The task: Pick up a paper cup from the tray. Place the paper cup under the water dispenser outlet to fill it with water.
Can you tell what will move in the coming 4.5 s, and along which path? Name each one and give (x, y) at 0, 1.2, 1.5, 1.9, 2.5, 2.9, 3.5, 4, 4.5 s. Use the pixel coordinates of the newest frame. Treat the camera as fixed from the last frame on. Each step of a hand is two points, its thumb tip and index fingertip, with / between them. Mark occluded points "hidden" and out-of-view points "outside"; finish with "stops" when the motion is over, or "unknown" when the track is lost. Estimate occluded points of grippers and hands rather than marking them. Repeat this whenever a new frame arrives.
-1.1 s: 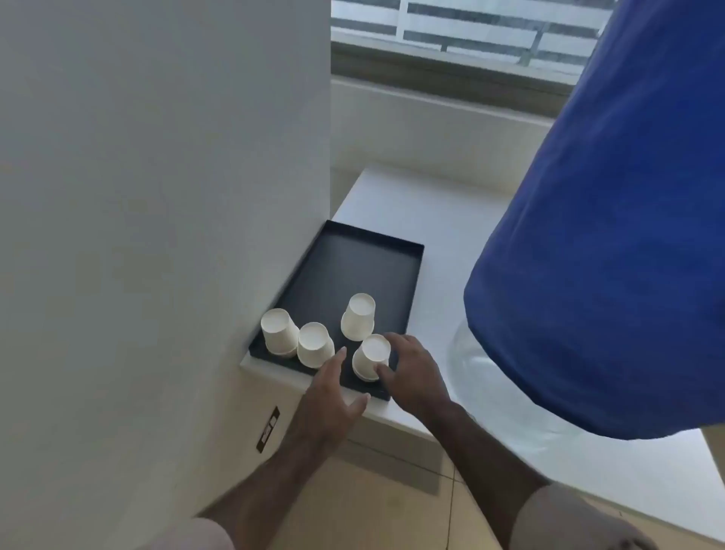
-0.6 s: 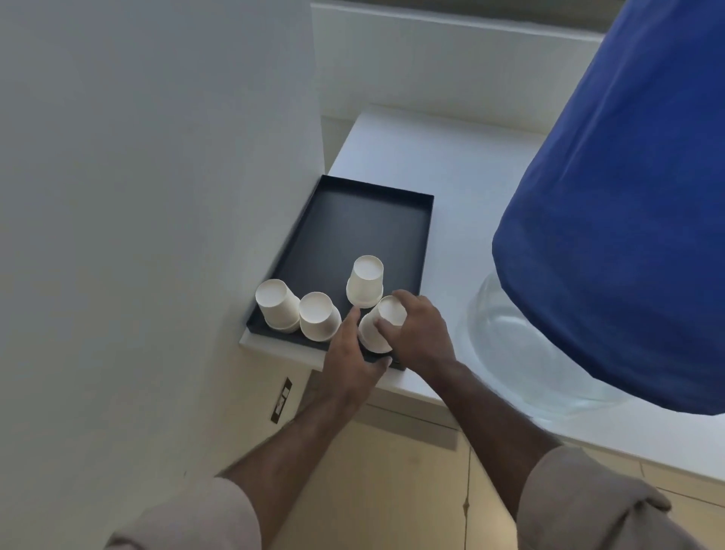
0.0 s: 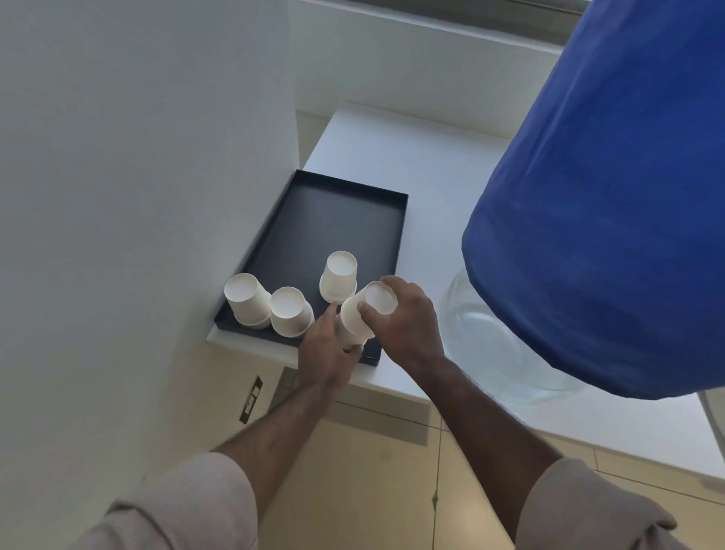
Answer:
white paper cup: (368, 308) (397, 371) (434, 446) (464, 451) (474, 442) stops
white dispenser tap lever: hidden hidden (510, 445) (500, 437) (497, 429) stops
left hand: (362, 345)/(344, 309) (435, 407)/(403, 352) (459, 477)/(429, 421) (483, 477)/(464, 435) (494, 463)/(476, 428) (499, 463)/(476, 426) (501, 464)/(474, 426) (498, 461)/(466, 424) (501, 459)/(464, 421)
right hand: (363, 303)/(379, 284) (468, 401)/(456, 402) (522, 453)/(512, 429) (501, 459)/(494, 426) (503, 438)/(506, 445) (510, 430)/(525, 460) (515, 430)/(499, 437) (513, 428)/(495, 430) (514, 426)/(508, 441)

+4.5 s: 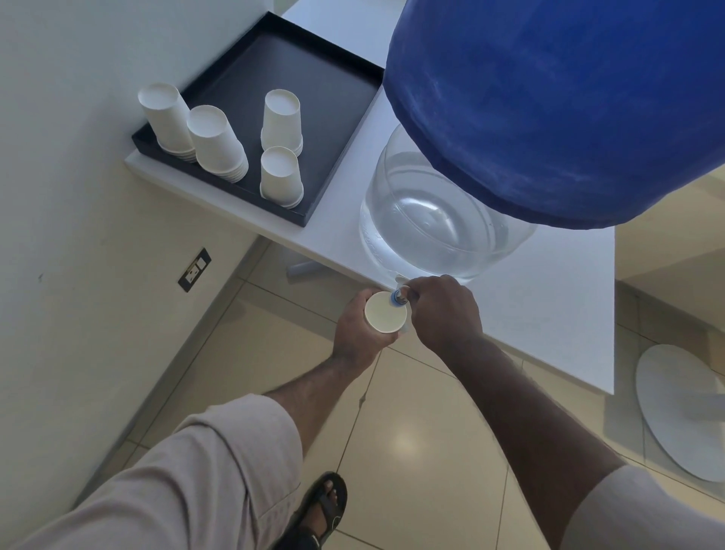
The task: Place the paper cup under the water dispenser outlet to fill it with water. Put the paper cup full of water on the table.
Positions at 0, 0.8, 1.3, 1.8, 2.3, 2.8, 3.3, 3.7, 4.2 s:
white paper cup: (385, 312) (386, 310) (388, 310) (388, 314) (383, 312) (382, 312) (383, 314) (377, 321) (401, 350)
left hand: (405, 332)/(380, 296) (406, 330)/(384, 295) (411, 333)/(388, 295) (407, 335)/(382, 299) (405, 334)/(384, 297) (404, 334)/(384, 297) (400, 338)/(384, 299) (393, 348)/(379, 308) (400, 384)/(406, 332)
right hand: (418, 291)/(408, 303) (415, 290)/(403, 296) (414, 292)/(404, 300) (415, 294)/(404, 304) (404, 302)/(402, 290) (409, 324)/(407, 286) (410, 331)/(404, 309) (397, 329)/(395, 316) (428, 358)/(419, 341)

